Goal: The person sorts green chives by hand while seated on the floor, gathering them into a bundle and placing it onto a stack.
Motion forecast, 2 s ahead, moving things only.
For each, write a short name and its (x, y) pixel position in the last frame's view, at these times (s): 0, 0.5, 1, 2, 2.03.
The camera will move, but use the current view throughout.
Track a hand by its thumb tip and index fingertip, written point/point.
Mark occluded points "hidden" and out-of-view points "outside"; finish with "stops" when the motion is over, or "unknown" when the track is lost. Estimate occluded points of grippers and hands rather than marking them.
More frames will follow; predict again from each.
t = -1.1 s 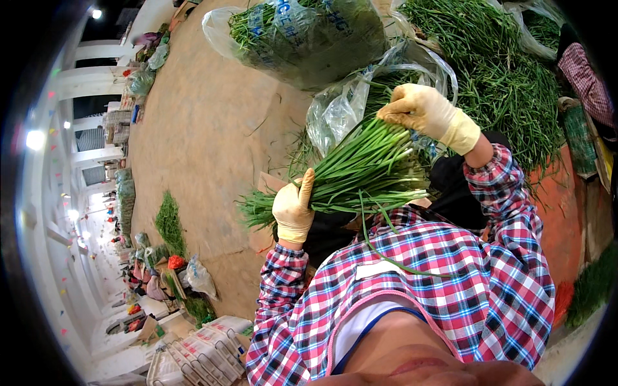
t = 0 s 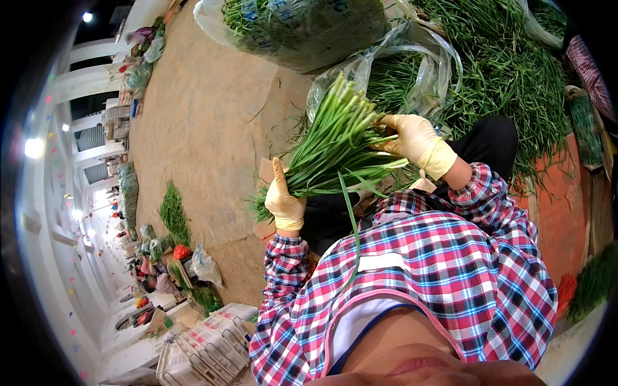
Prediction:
bundle of green chives: (330, 150) (333, 154) (347, 167) (335, 167) (336, 168)
left hand: (304, 176)/(270, 156) (311, 185)/(293, 165) (325, 195)/(314, 172) (312, 202)/(302, 179) (313, 201)/(302, 178)
right hand: (375, 146)/(378, 133) (460, 75)/(466, 70) (376, 141)/(382, 155) (370, 144)/(362, 133) (365, 153)/(357, 143)

